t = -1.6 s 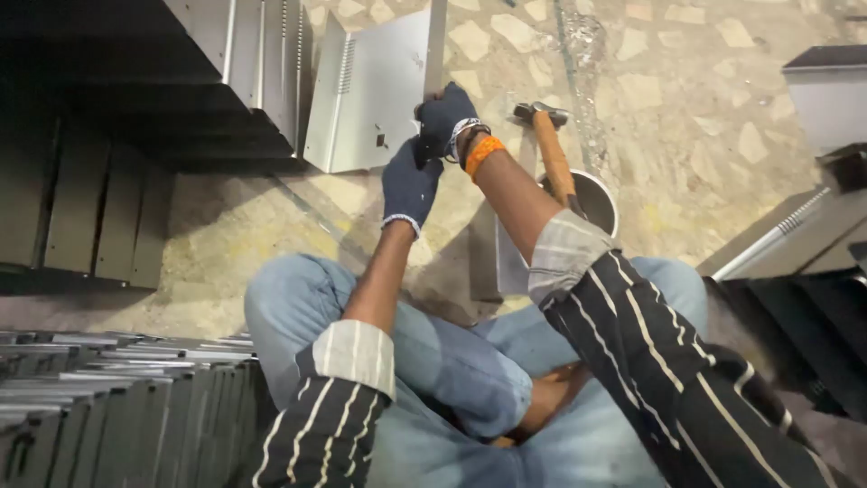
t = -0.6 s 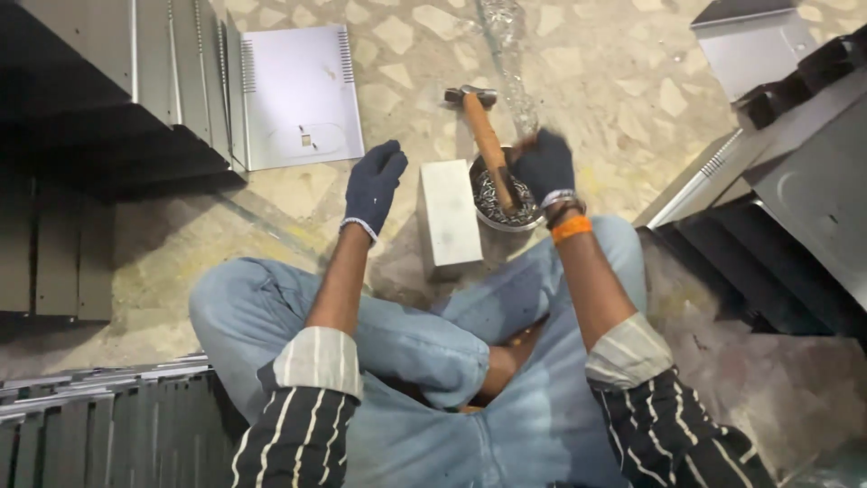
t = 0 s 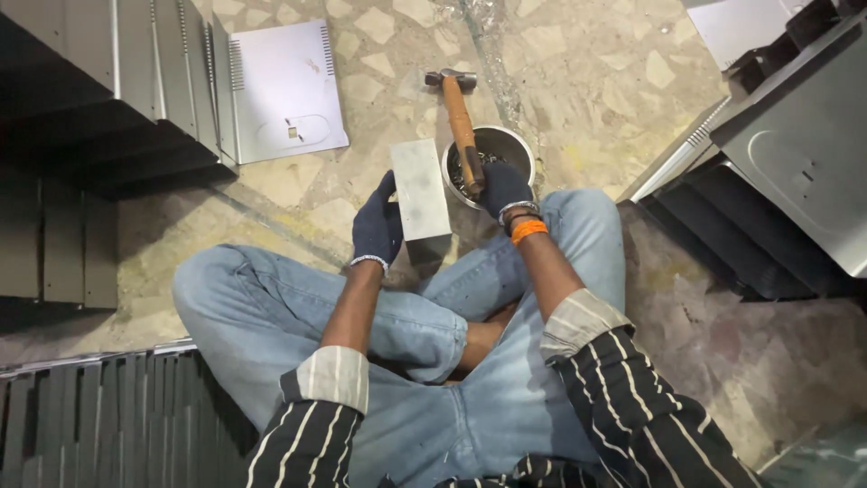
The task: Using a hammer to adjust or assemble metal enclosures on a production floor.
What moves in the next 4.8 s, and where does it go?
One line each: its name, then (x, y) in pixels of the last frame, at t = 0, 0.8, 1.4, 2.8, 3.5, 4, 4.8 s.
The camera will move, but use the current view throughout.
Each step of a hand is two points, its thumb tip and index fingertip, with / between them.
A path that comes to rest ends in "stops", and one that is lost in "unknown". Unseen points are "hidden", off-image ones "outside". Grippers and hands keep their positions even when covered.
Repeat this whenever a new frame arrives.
silver vented metal cover: (810, 136) (810, 136) (810, 136) (810, 136) (810, 136) outside outside
small metal rivet: hidden (438, 187) (413, 227) stops
left hand: (400, 207)/(389, 174) (381, 191)/(377, 166) (375, 186)/(370, 164) (373, 187)/(370, 167) (399, 130)/(395, 112) (668, 215)/(670, 184) (584, 170)/(622, 170)
right hand: (474, 189)/(477, 177) (444, 195)/(440, 186) (417, 221)/(412, 204) (417, 185)/(423, 165) (534, 160)/(537, 158) (753, 94)/(798, 99) (654, 163)/(675, 145)

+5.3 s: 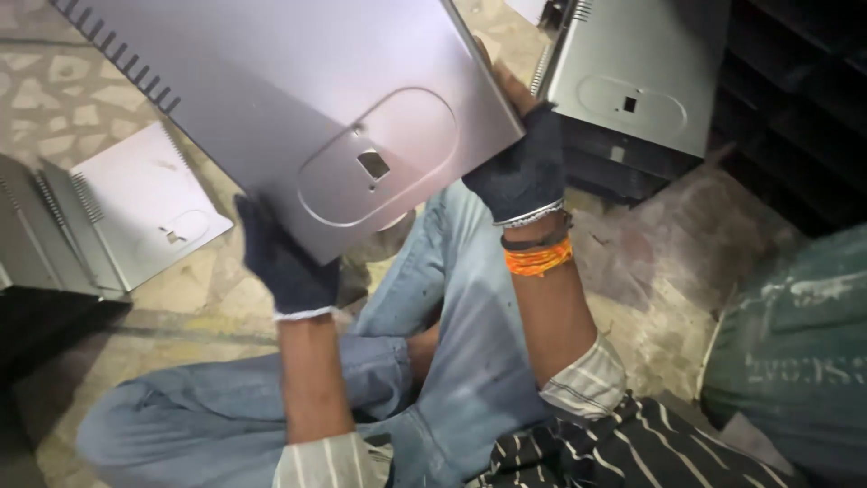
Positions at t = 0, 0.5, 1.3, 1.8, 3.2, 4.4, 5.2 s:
silver vented metal cover: (318, 88) (181, 187) (195, 230) (201, 234) (198, 230) (196, 225) (212, 217)
left hand: (254, 201)/(275, 169) (158, 271)/(140, 228) (188, 287)/(174, 262) (188, 288)/(174, 262) (185, 284)/(183, 262) (189, 279)/(188, 261) (191, 280)/(193, 264)
right hand: (507, 74)/(471, 45) (317, 197)/(319, 156) (312, 252)/(308, 204) (315, 255)/(313, 205) (308, 254)/(306, 203) (310, 245)/(309, 198) (341, 182)/(342, 176)

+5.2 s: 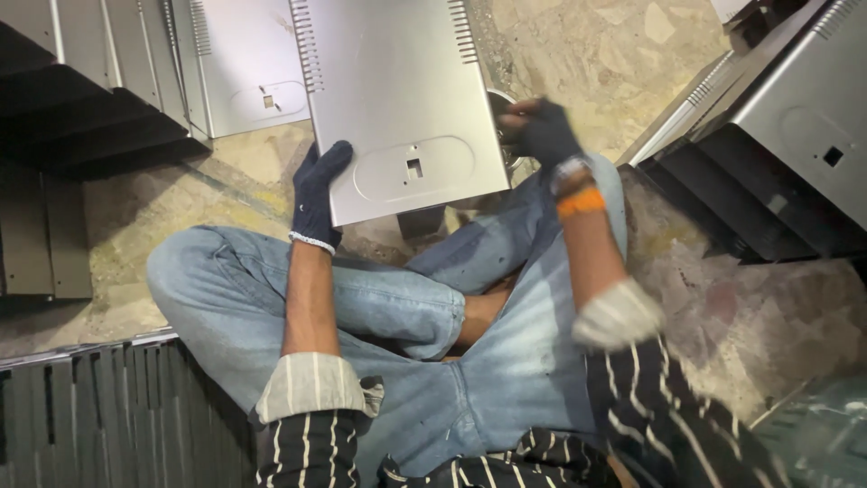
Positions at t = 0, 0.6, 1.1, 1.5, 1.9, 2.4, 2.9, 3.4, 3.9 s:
wooden-handled hammer: hidden hidden (498, 108) (536, 46) (520, 130) (480, 207) (474, 222) (592, 130) (554, 132)
right hand: (506, 117)/(507, 112) (463, 110)/(447, 111) (484, 124)/(476, 118) (538, 94)/(532, 78) (506, 161)/(520, 134) (478, 253)/(487, 207) (458, 254)/(487, 222) (476, 216)/(507, 191) (477, 207)/(514, 172)

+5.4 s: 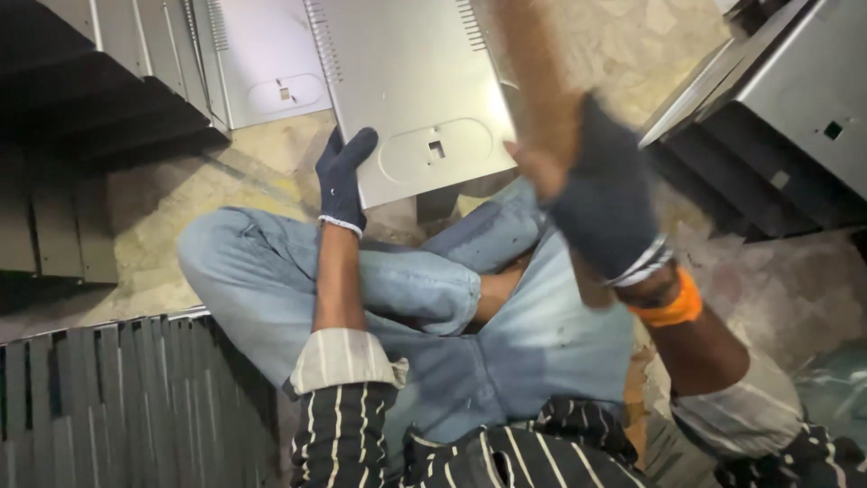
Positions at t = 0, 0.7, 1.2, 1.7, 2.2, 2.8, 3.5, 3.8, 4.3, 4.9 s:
silver vented metal cover: (413, 81) (406, 82) (398, 80) (309, 60) (392, 50) (287, 27) (268, 37) stops
wooden-handled hammer: (545, 95) (525, 122) (528, 96) (475, 66) (484, 70) (495, 76) stops
rectangular metal block: (438, 205) (438, 205) (438, 205) (438, 205) (438, 205) (438, 205) (438, 205) (450, 174) (436, 150) (436, 150)
left hand: (369, 135)/(363, 116) (367, 136)/(361, 118) (346, 138)/(351, 121) (297, 146)/(326, 127) (310, 111)/(319, 98) (267, 60)/(229, 15) (338, 107)/(332, 85) (406, 128)/(413, 112) (393, 146)/(392, 130) (392, 140)/(388, 124)
right hand: (506, 155)/(535, 142) (493, 171)/(520, 163) (509, 97)/(533, 84) (486, 97)/(484, 74) (463, 64)/(458, 40) (361, 51)/(365, 48) (442, 77)/(436, 62) (467, 126)/(446, 117) (479, 140)/(477, 119) (480, 145)/(482, 136)

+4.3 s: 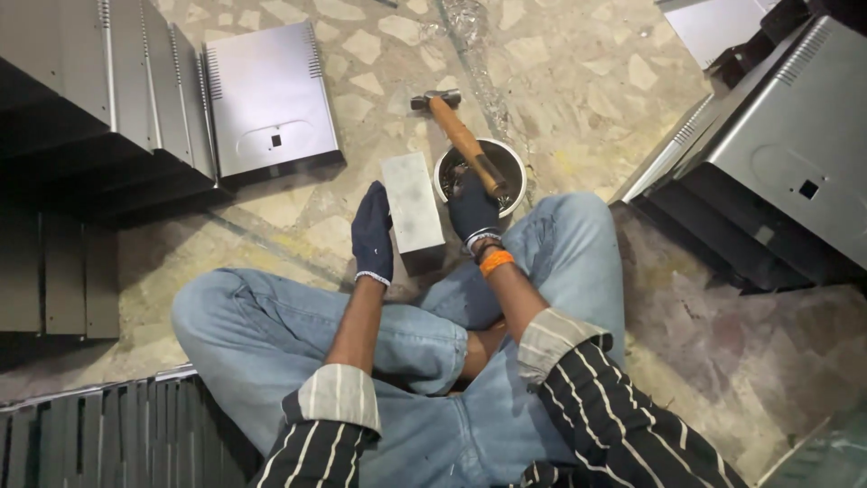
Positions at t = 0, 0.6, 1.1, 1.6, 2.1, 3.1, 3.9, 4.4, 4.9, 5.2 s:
silver vented metal cover: (806, 136) (806, 136) (806, 136) (806, 136) (806, 136) (806, 136) (806, 136) (866, 164) outside outside
left hand: (377, 198)/(379, 183) (376, 193)/(374, 178) (368, 183)/(366, 169) (365, 175)/(363, 161) (358, 177)/(356, 161) (381, 179)/(374, 165) (389, 146)/(393, 130) (626, 199)/(618, 163) (678, 198)/(677, 207) (691, 225)/(699, 211)
right hand: (460, 191)/(458, 171) (465, 194)/(467, 186) (450, 170)/(458, 169) (415, 218)/(419, 215) (410, 234)/(405, 217) (416, 189)/(405, 162) (537, 176)/(541, 167) (779, 194)/(749, 200) (708, 280)/(684, 285) (673, 297)/(643, 308)

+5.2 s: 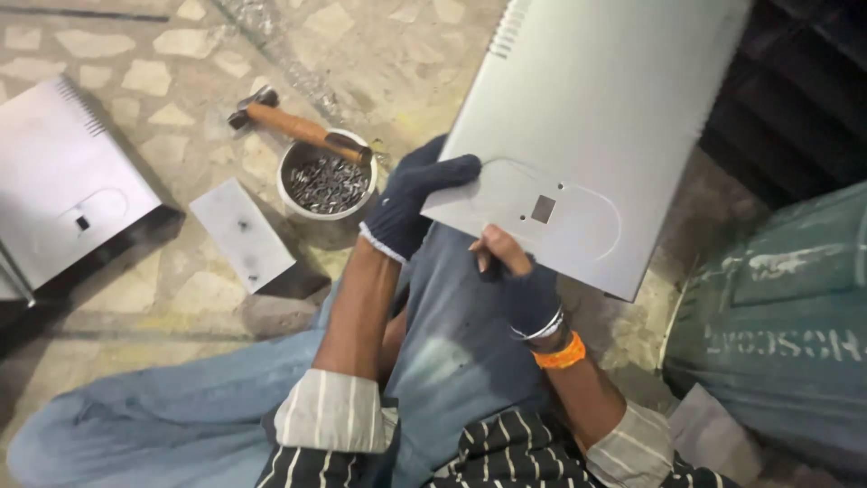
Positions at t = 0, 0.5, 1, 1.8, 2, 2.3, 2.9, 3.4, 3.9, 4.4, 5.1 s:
silver vented metal cover: (583, 136) (191, 187) (52, 278) (145, 233) (156, 232) (150, 233) stops
left hand: (468, 165)/(481, 145) (181, 229)/(128, 237) (76, 299)/(45, 315) (139, 269)/(149, 250) (170, 273)/(165, 253) (168, 273)/(158, 249) (173, 273)/(166, 252) stops
right hand: (495, 231)/(478, 251) (386, 176)/(373, 176) (234, 174)/(232, 180) (285, 228)/(290, 175) (297, 241)/(297, 187) (293, 240)/(288, 183) (293, 237)/(290, 180) (293, 234)/(290, 183) (292, 227)/(291, 177) (293, 226)/(292, 174) (292, 224)/(283, 175)

